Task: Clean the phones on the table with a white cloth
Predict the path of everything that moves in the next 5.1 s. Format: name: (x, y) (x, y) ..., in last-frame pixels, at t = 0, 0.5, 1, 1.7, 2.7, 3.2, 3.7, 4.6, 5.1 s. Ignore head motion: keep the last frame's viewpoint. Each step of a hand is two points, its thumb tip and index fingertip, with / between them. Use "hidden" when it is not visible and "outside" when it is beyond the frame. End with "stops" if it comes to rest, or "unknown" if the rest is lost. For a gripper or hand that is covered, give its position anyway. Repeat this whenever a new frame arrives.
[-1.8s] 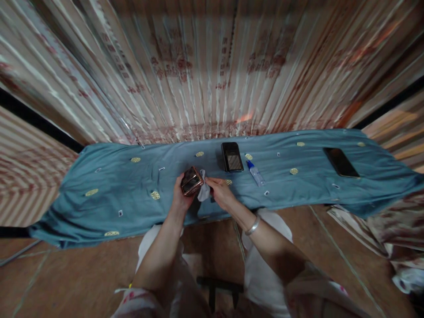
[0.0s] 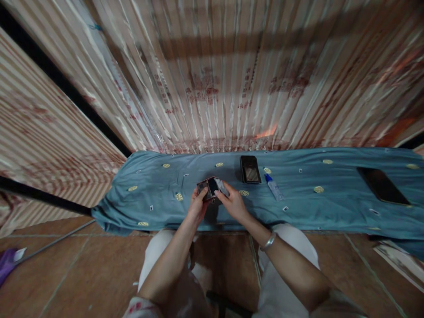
checkered flip phone with rose-gold trim: (208, 189) (217, 187) (215, 192) (221, 201) (210, 190) (213, 187) (211, 182) (212, 178) (216, 180)
small white cloth: (221, 186) (233, 187) (222, 186) (224, 191) (225, 203) (228, 200) (224, 195) (224, 188) (225, 188)
left hand: (210, 186)/(206, 186) (226, 200)/(209, 178) (220, 203)/(212, 184) (221, 212)/(217, 189) (211, 186)/(209, 184) (211, 181)/(215, 184) (206, 176)/(212, 178) (211, 173)/(212, 176) (220, 179)/(210, 170)
right hand: (217, 191)/(215, 181) (226, 187)/(225, 184) (225, 190)/(218, 186) (221, 191)/(218, 184) (219, 190)/(217, 193) (221, 187)/(220, 191) (223, 185)/(218, 189) (224, 182)/(220, 181) (224, 181)/(223, 182)

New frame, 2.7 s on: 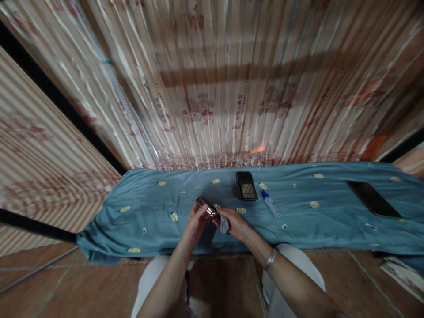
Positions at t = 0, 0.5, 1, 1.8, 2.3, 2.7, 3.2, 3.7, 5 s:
checkered flip phone with rose-gold trim: (207, 209) (210, 205) (208, 200) (209, 196) (213, 197) (212, 197) (213, 198) (214, 205) (215, 214)
small white cloth: (223, 223) (226, 219) (221, 213) (221, 205) (222, 206) (222, 205) (221, 207) (219, 218) (216, 202)
left hand: (208, 205)/(206, 202) (207, 199)/(212, 202) (203, 194)/(209, 195) (208, 191)/(209, 194) (217, 196)/(207, 187) (217, 198)/(207, 186) (218, 200)/(207, 185) (216, 206)/(210, 190) (214, 209)/(220, 211)
right hand: (216, 208)/(214, 212) (219, 205)/(217, 210) (220, 203)/(215, 207) (221, 199)/(217, 199) (221, 198)/(220, 200) (222, 198)/(220, 201) (221, 202)/(220, 203) (216, 208)/(217, 209) (217, 207)/(212, 197)

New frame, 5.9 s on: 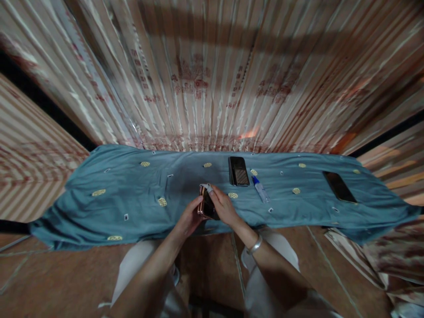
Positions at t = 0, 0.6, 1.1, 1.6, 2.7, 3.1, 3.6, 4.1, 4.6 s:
checkered flip phone with rose-gold trim: (207, 203) (207, 206) (201, 197) hidden (199, 193) (202, 193) (200, 192) (210, 202) (205, 195)
small white cloth: (207, 187) (207, 187) (209, 188) (201, 200) (204, 204) (201, 200) (208, 192) (209, 187) (218, 195)
left hand: (204, 197)/(208, 199) (205, 195)/(211, 197) (195, 189)/(205, 190) unknown
right hand: (209, 192)/(202, 185) (211, 192)/(203, 184) (213, 194)/(208, 184) (209, 202)/(199, 195) (211, 207)/(200, 204) (208, 204)/(196, 194) (214, 197)/(206, 187) (215, 192)/(206, 183) (218, 189)/(214, 196)

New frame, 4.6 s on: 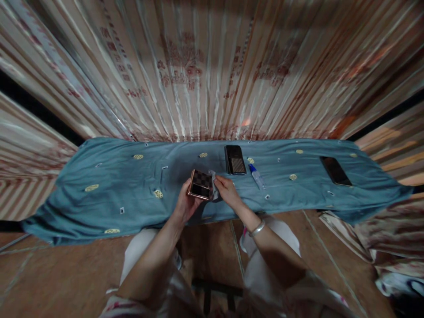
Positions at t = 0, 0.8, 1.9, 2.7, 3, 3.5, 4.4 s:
checkered flip phone with rose-gold trim: (200, 185) (193, 182) hidden (198, 178) (192, 175) (196, 176) (209, 177)
small white cloth: (214, 185) (205, 190) (207, 182) (209, 175) (195, 188) (218, 178) (223, 189)
left hand: (193, 179)/(203, 178) (185, 178)/(190, 177) unknown
right hand: (214, 179)/(210, 185) (207, 188)/(199, 184) (209, 181)/(202, 174) (212, 181)/(207, 171) (200, 196)/(192, 187) (219, 176)/(213, 170) (218, 172)/(217, 175)

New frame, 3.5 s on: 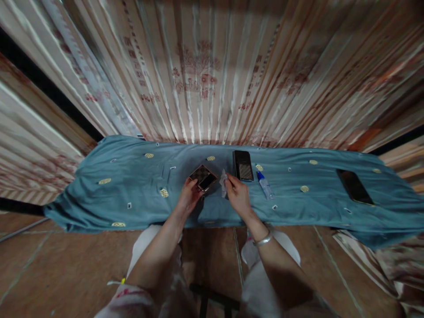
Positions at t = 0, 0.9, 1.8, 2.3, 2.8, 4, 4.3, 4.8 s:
checkered flip phone with rose-gold trim: (203, 178) (215, 180) (212, 193) (212, 193) (211, 194) (211, 188) (210, 194) (205, 190)
small white cloth: (224, 183) (228, 195) (222, 187) (219, 183) (211, 180) (222, 187) (221, 186) (217, 187)
left hand: (199, 180)/(197, 175) (210, 185)/(205, 170) (222, 201)/(214, 182) (220, 206)/(211, 181) (219, 205)/(211, 184) (208, 187)/(216, 188) (202, 181)/(214, 182) (193, 179)/(212, 179)
right hand: (225, 181)/(219, 174) (225, 176)/(224, 179) (216, 179)/(210, 182) (214, 179)/(213, 175) (213, 181)/(208, 178) (221, 181)/(217, 178) (219, 182)/(217, 178) (216, 185)/(213, 186)

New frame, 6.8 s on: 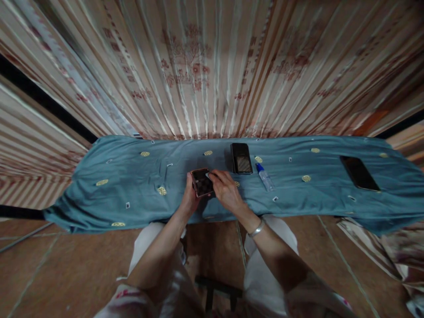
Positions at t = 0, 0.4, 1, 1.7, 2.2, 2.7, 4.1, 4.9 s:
small white cloth: (208, 176) (211, 173) (200, 175) (205, 171) (212, 172) (202, 175) hidden (200, 173)
right hand: (214, 181)/(205, 174) (216, 177)/(208, 170) (207, 179)/(197, 172) (211, 177)/(202, 170) (214, 172)/(209, 166) (211, 178)/(199, 173) (217, 177)/(205, 170) (208, 184)/(196, 173)

